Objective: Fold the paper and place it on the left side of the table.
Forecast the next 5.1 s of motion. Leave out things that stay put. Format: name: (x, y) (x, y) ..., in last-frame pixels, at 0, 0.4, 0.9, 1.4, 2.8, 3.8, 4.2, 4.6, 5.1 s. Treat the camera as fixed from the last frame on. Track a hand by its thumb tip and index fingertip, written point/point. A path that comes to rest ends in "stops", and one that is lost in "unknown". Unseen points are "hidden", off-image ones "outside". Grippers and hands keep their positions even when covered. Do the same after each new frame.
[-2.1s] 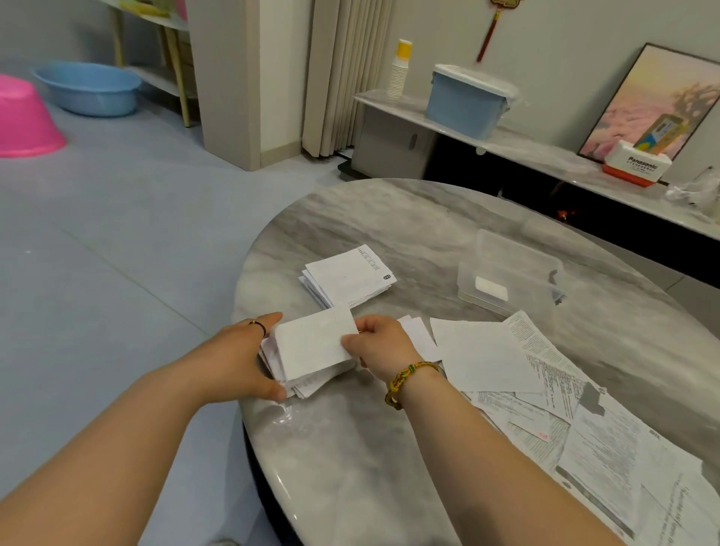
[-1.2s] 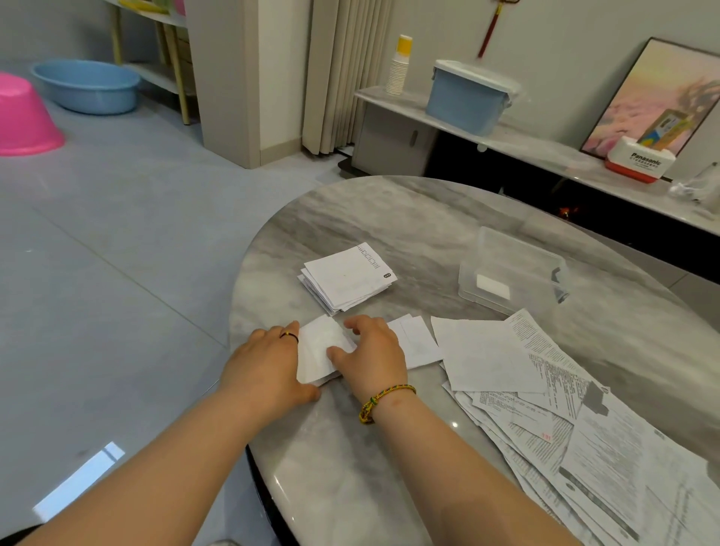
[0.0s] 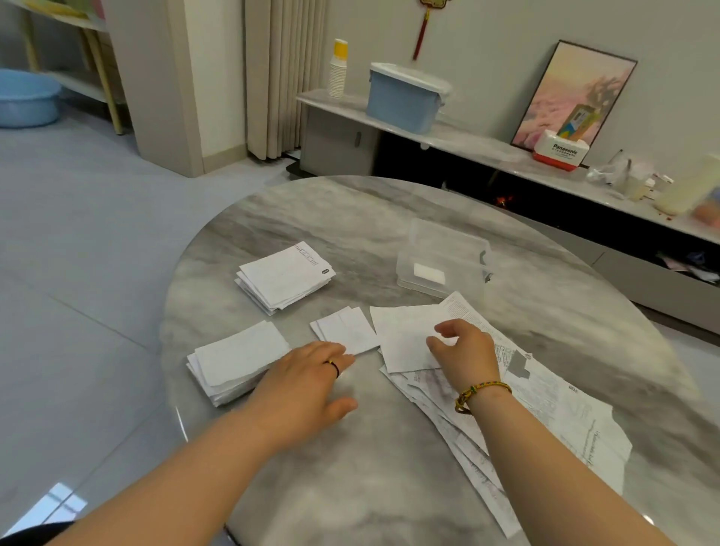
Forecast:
leaflet with blank back and two-column print: (407, 335) (407, 335) (421, 336) (470, 424) (450, 386) (415, 386) (335, 330) (260, 332) (257, 356)
left hand: (368, 382)/(367, 329) (376, 401)/(377, 353) (376, 401)/(377, 355) (393, 348)/(396, 324) (385, 354)/(423, 359) (343, 336)/(354, 328) (228, 367)/(223, 299) (216, 396)/(217, 305) (236, 397)/(229, 314)
right hand: (428, 332)/(431, 323) (434, 331)/(464, 317) (454, 331)/(448, 327) (488, 380)/(494, 391) (475, 373)/(466, 368) (454, 380)/(450, 384) (373, 329)/(363, 333) (299, 317)/(294, 323) (283, 337)/(279, 338)

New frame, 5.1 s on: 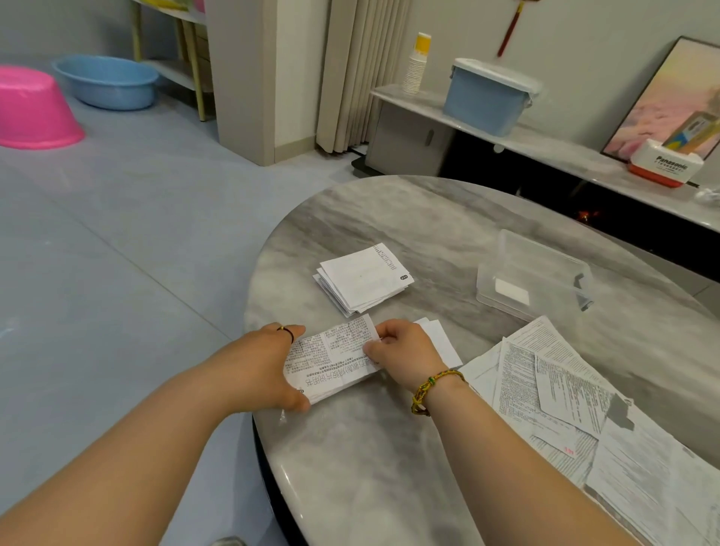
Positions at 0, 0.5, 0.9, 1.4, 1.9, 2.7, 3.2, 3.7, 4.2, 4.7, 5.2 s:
leaflet with blank back and two-column print: (332, 358) (341, 352) (345, 348) (334, 354) stops
small leaflet with bold title: (571, 395) (571, 395) (571, 395) (571, 395) (571, 395) (568, 390) (564, 413) (540, 417) (554, 447) (529, 427) (535, 421)
left hand: (317, 400)/(312, 312) (347, 393)/(321, 305) (351, 393)/(322, 304) (433, 381)/(433, 324) (461, 425)/(473, 391) (467, 399)/(470, 372) (499, 357)/(534, 406) (491, 391)/(517, 402) (485, 396)/(524, 407) (489, 387)/(507, 369) (484, 361)/(508, 339)
right hand: (362, 343)/(361, 345) (359, 335)/(360, 326) (376, 326)/(379, 316) (480, 351)/(474, 345) (576, 404)/(583, 387) (579, 410)/(581, 407) (605, 442)/(577, 426) (567, 414)/(554, 409) (561, 423)/(566, 419) (558, 421)/(544, 417) (551, 432)/(553, 437)

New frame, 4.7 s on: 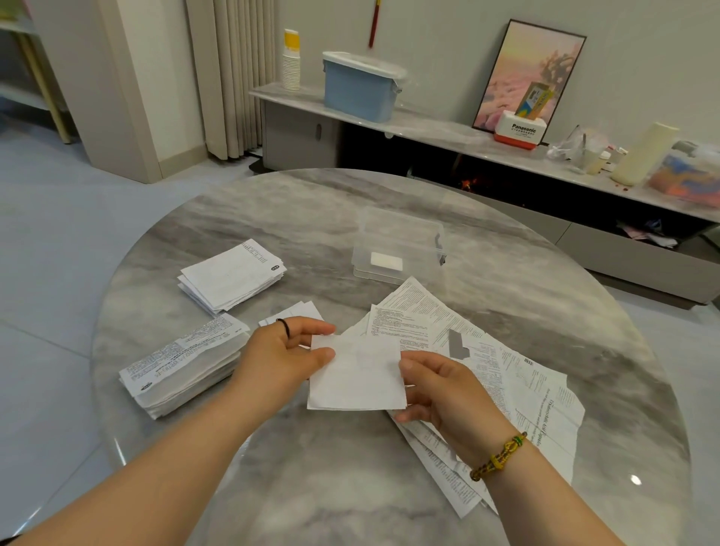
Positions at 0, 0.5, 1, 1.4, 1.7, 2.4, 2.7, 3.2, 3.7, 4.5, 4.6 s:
small leaflet with bold title: (356, 373) (365, 366) (278, 338) (211, 290) (175, 320) (178, 356) (180, 354) (183, 350) (180, 359) stops
small leaflet with red stamp: (401, 328) (401, 328) (401, 328) (401, 328) (401, 328) (401, 328) (401, 328) (401, 328) (401, 328) (401, 328) (396, 349)
left hand: (332, 348)/(339, 327) (316, 325)/(322, 299) (181, 363)/(157, 296) (189, 387)/(162, 306) (188, 400)/(178, 316) (200, 407)/(165, 308) (200, 392)/(166, 306) (216, 384)/(175, 301) (290, 354)/(302, 320) (342, 406)/(346, 358) (342, 403)/(347, 357)
right hand: (393, 362)/(380, 362) (393, 374)/(389, 377) (321, 344)/(312, 348) (264, 297)/(256, 297) (232, 319)/(224, 320) (220, 340)/(212, 343) (206, 337)/(211, 320) (225, 325)/(233, 309) (386, 350)/(389, 344) (406, 352)/(435, 314) (417, 349)/(437, 314)

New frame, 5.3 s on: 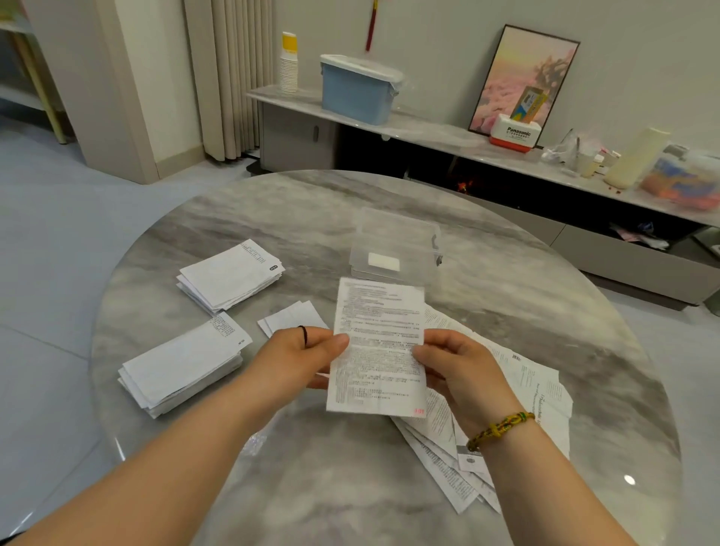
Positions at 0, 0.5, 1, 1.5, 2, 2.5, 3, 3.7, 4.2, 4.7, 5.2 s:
small leaflet with red stamp: (378, 348) (373, 364) (357, 370) (350, 371) (307, 338) (184, 345) (182, 362) (202, 349) (183, 358) stops
long leaflet with grey patches: (475, 456) (475, 456) (475, 456) (475, 456) (475, 456) (475, 456) (475, 456) (475, 456) (475, 456) (475, 456) (418, 379)
left hand: (343, 337)/(362, 349) (331, 354)/(349, 354) (333, 350)/(337, 347) (327, 342)/(331, 332) (205, 368)/(198, 292) (173, 415)/(142, 304) (189, 404)/(155, 304) (219, 377)/(183, 299) (325, 369)/(335, 331) (345, 397)/(348, 354) (360, 378)/(362, 361)
right hand: (408, 350)/(408, 341) (395, 357)/(393, 360) (386, 348)/(379, 363) (379, 361)/(375, 366) (343, 332)/(333, 328) (224, 325)/(206, 329) (213, 329)/(208, 320) (235, 316)/(236, 300) (413, 352)/(409, 338) (467, 380)/(492, 347) (427, 351)/(427, 349)

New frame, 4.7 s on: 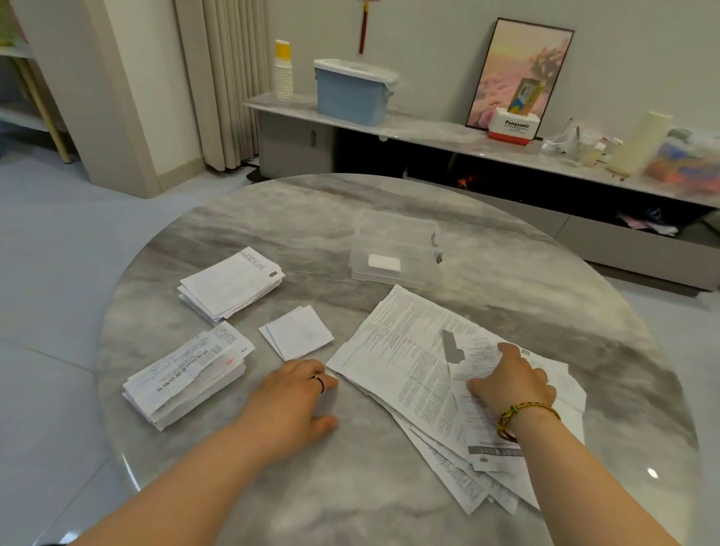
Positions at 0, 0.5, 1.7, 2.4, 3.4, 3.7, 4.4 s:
long leaflet with grey patches: (481, 405) (420, 380) (376, 395) (355, 377) (196, 347) (193, 365) (214, 368)
left hand: (349, 401)/(350, 357) (362, 381)/(363, 364) (331, 356)/(348, 354) (319, 377)/(318, 341) (155, 415)/(138, 308) (177, 409)/(151, 303) (208, 409)/(177, 316)
right hand: (472, 378)/(497, 343) (428, 351)/(428, 348) (388, 351)/(372, 351) (378, 378)/(379, 379) (226, 322)/(211, 319) (212, 332)/(191, 334) (211, 337)/(203, 332)

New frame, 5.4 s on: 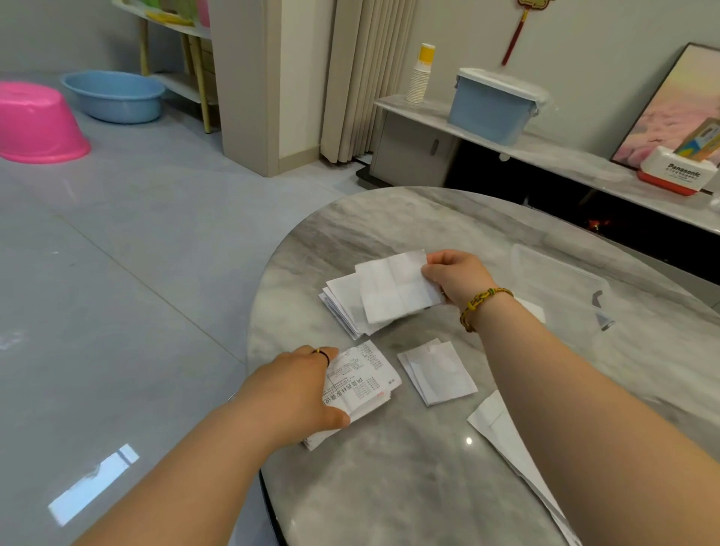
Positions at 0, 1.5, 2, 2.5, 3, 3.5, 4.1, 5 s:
large printed instruction sheet: (504, 433) (504, 433) (504, 433) (504, 433) (664, 515) outside outside outside
left hand: (357, 404)/(347, 330) (427, 387)/(432, 348) (519, 497)/(522, 433) (519, 485)/(517, 422) (520, 499)/(509, 501) (554, 467)/(524, 487) outside (549, 454)/(548, 460)
right hand: (421, 269)/(422, 267) (531, 319)/(522, 315) (649, 490)/(658, 458) (599, 496)/(614, 434) (608, 501)/(612, 445) outside outside/(700, 539) outside/(695, 540)

